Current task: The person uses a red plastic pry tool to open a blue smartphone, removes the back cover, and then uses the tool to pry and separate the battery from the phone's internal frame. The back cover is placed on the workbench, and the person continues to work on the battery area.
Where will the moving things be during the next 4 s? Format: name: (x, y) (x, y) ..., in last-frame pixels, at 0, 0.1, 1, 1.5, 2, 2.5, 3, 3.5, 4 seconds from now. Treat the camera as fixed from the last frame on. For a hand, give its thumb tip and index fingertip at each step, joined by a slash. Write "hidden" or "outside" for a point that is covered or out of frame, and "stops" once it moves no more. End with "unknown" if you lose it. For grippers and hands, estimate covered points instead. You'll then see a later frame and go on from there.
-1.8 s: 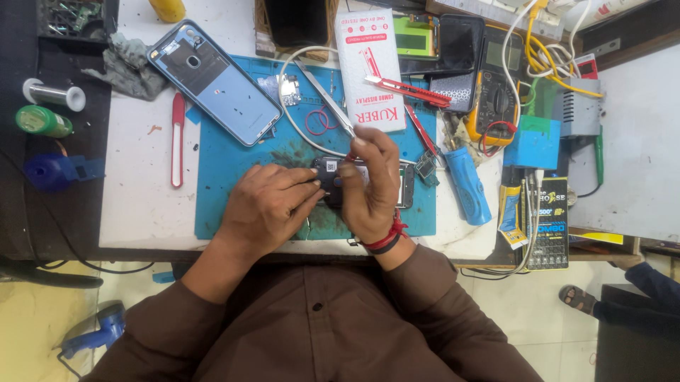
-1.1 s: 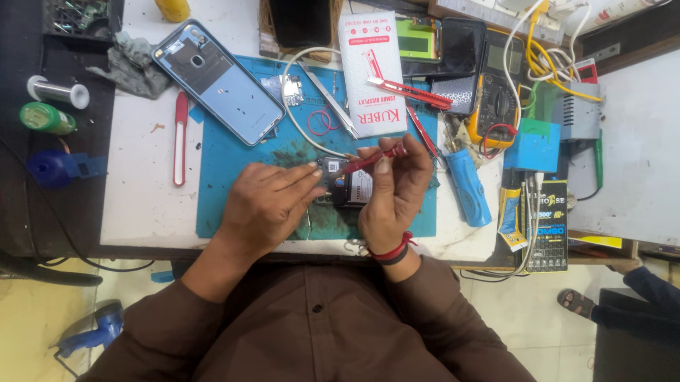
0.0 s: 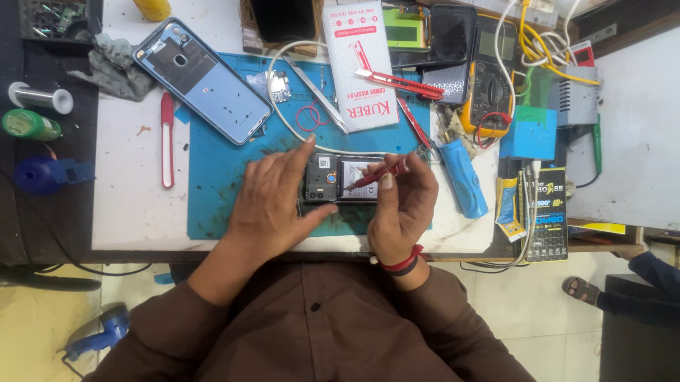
red precision screwdriver: (376, 175) (372, 183) (373, 191) (362, 185) (373, 186) (359, 184) (392, 171) (380, 175) (381, 166)
left hand: (333, 214)/(311, 138) (332, 212)/(310, 138) (332, 210)/(311, 138) (332, 211)/(311, 140) (331, 212)/(312, 146) (330, 210)/(314, 149) (333, 209)/(322, 164) (333, 208)/(317, 162) (332, 211)/(310, 170)
right hand: (387, 182)/(409, 156) (384, 188)/(407, 165) (388, 184)/(401, 156) (349, 195)/(335, 173) (366, 183)/(343, 170) (343, 193)/(332, 175) (386, 163)/(384, 168) (370, 170)/(369, 171) (374, 162)/(365, 166)

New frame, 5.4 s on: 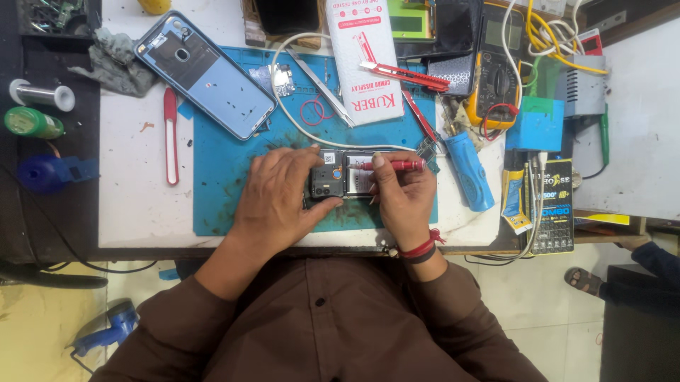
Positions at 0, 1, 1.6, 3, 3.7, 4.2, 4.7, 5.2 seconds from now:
red precision screwdriver: (388, 166) (394, 166) (400, 158) hidden (349, 166) (352, 173) (379, 171) (373, 193)
left hand: (337, 204)/(316, 161) (342, 188)/(337, 171) (207, 72)/(201, 59) (332, 208)/(313, 130) (331, 212)/(313, 133) (331, 214)/(315, 137) (320, 188)/(317, 178) (298, 167)/(289, 179)
right hand: (378, 158)/(378, 163) (391, 158)/(385, 162) (399, 153)/(392, 156) (350, 179)/(345, 165) (353, 170)/(357, 148) (360, 171)/(356, 145) (393, 178)/(422, 153) (383, 201)/(409, 180)

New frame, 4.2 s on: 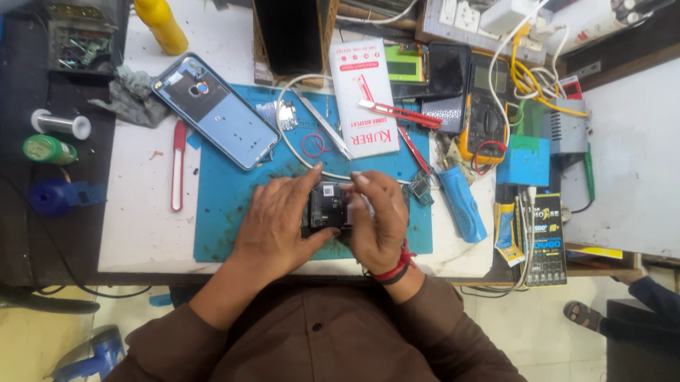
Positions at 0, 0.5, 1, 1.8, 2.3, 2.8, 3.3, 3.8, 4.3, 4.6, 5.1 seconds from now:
red precision screwdriver: (352, 198) (377, 197) (371, 218) (343, 215) (329, 218) hidden hidden hidden (353, 192) (356, 183) (364, 180)
left hand: (331, 237)/(318, 165) (321, 212)/(319, 203) (302, 192)/(293, 203) (312, 237)/(303, 183) (321, 233)/(308, 181) (318, 235)/(306, 180) (319, 235)/(305, 180) (318, 233)/(305, 179) (309, 217)/(307, 209) (315, 220)/(304, 189) (325, 233)/(305, 178)
right hand: (359, 197)/(356, 173) (389, 204)/(416, 181) (380, 226)/(404, 206) (347, 223)/(367, 204) (318, 230)/(326, 222) (313, 215)/(312, 205) (322, 210)/(313, 199) (326, 210)/(329, 195) (370, 193)/(386, 171) (367, 187)/(385, 166) (374, 183)/(392, 162)

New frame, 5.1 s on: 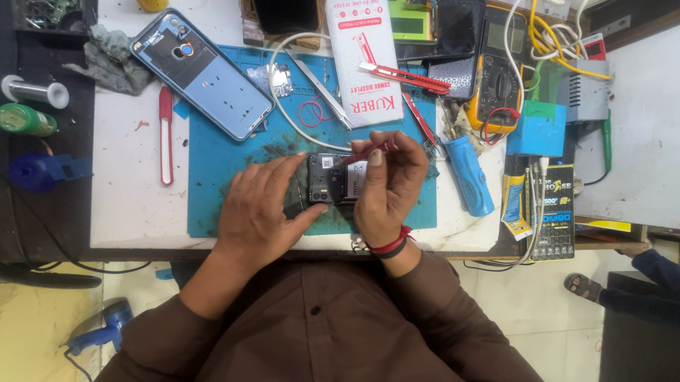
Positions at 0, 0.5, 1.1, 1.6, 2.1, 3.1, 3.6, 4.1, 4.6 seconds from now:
red precision screwdriver: (364, 154) (362, 171) (366, 183) (372, 186) (350, 193) (326, 187) (313, 184) (399, 169) (470, 174)
left hand: (322, 211)/(300, 152) (322, 212)/(301, 152) (323, 212)/(303, 153) (323, 211)/(303, 154) (321, 210)/(306, 154) (320, 217)/(304, 158) (318, 210)/(306, 155) (301, 180)/(302, 174) (346, 208)/(336, 144)
right hand: (375, 157)/(396, 134) (373, 172)/(392, 151) (376, 187)/(397, 167) (384, 189)/(406, 172) (360, 199)/(380, 184) (320, 221)/(316, 219) (325, 193)/(323, 179) (418, 172)/(443, 152) (482, 178)/(516, 164)

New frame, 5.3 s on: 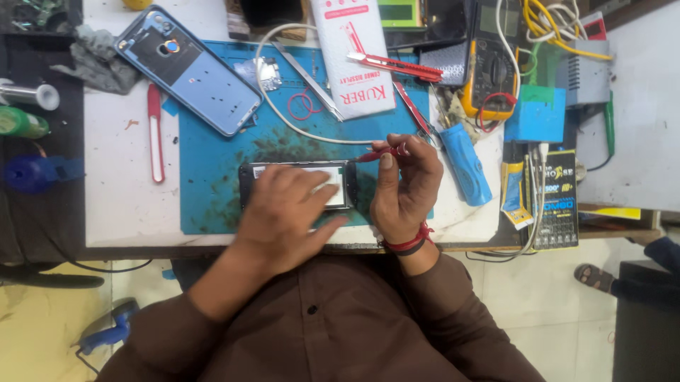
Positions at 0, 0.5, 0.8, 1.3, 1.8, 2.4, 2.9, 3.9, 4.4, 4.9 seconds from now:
red precision screwdriver: (380, 154) (370, 159) hidden hidden hidden (367, 145) (366, 152) (387, 165) (376, 176) (370, 169)
left hand: (341, 221)/(334, 187) (344, 214)/(343, 186) (344, 210)/(342, 180) (343, 210)/(341, 179) (343, 210)/(341, 184) (343, 211)/(341, 185) (343, 210)/(340, 186) (338, 201)/(326, 198) (340, 203)/(326, 202) (258, 141)/(264, 137)
right hand: (386, 159)/(410, 140) (375, 163)/(388, 153) (353, 158)/(362, 150) (354, 146)/(360, 130) (366, 147)/(363, 129) (365, 148)/(373, 128) (384, 147)/(391, 124) (402, 168)/(423, 147) (367, 178)/(384, 173) (365, 174)/(363, 166)

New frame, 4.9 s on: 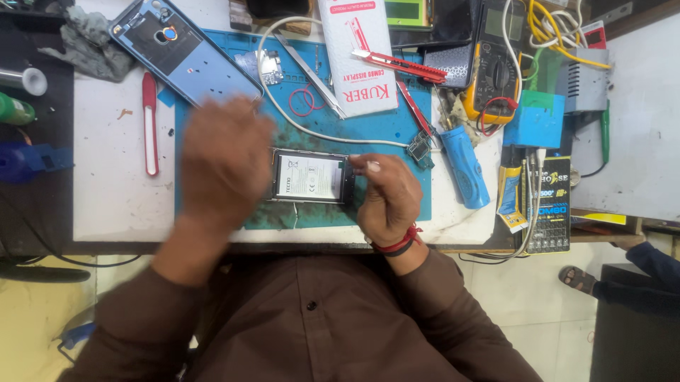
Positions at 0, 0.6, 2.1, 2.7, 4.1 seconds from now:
left hand: (259, 136)/(265, 132) (339, 207)/(330, 144) (337, 193)/(331, 183) stops
right hand: (366, 172)/(366, 164) (374, 162)/(376, 141) (397, 172)/(422, 149) (387, 179)/(411, 157) (363, 173)/(372, 157)

